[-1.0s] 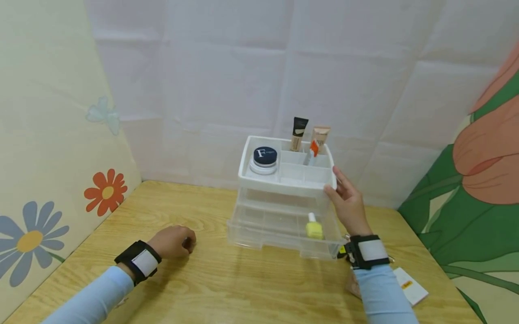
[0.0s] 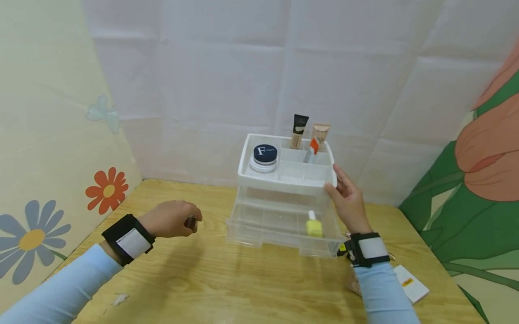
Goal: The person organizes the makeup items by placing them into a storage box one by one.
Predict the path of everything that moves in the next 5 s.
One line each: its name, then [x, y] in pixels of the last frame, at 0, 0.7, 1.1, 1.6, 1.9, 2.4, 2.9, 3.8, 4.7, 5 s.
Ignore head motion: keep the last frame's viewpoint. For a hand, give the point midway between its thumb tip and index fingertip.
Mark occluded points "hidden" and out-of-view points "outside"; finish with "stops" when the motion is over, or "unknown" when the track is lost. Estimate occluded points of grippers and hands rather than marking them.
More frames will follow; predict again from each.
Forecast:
dark red nail polish bottle: [191, 222] [206, 200] [232, 192] [260, 197] [265, 204] [259, 210] [258, 212] [257, 212] [259, 205] [259, 202]
left hand: [206, 229] [221, 209] [245, 202] [267, 211] [272, 218] [268, 222] [266, 223] [268, 217] [275, 222] [277, 234]

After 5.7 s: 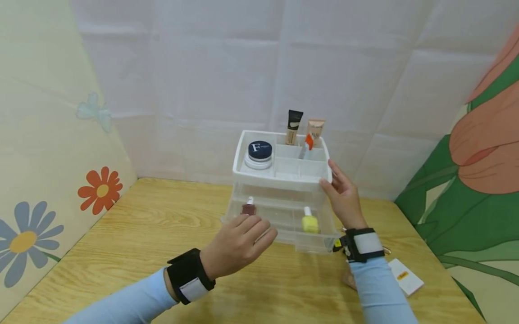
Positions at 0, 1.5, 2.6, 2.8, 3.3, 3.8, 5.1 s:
clear plastic drawer: [281, 225] [280, 206] [279, 197] stops
left hand: [279, 232] [280, 210] [282, 199] [281, 196] [282, 192] [283, 192] [245, 153]

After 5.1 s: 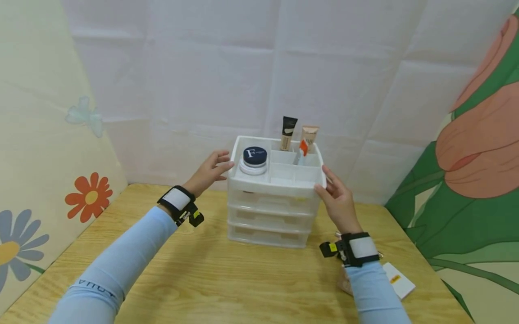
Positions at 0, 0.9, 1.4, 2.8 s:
right hand: [331, 175] [331, 174] [331, 175] [290, 215]

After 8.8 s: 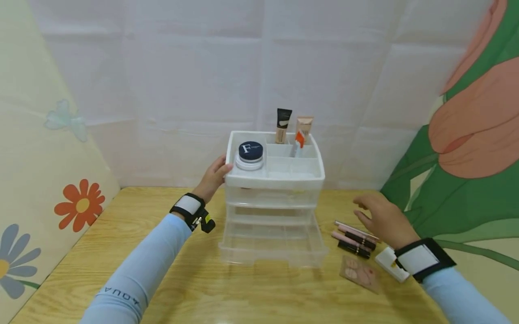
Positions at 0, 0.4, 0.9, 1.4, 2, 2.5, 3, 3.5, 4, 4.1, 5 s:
slim silvery pink makeup pencil: [358, 231] [358, 231] [356, 230] [357, 230] [360, 228] [370, 208] [358, 202] [305, 211] [275, 231] [273, 234] [273, 249]
right hand: [362, 208] [367, 218] [366, 227] [366, 230] [367, 229] [375, 208] [364, 203] [309, 214] [284, 234] [281, 237] [282, 248]

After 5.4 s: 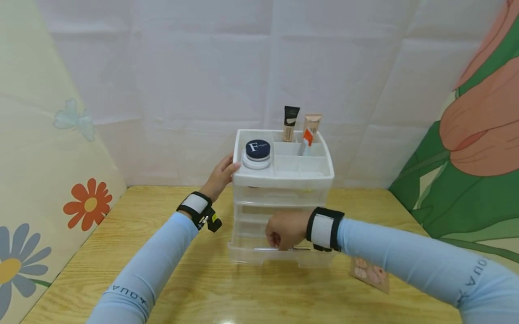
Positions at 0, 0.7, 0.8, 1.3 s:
right hand: [290, 248] [294, 238] [298, 234] [326, 216]

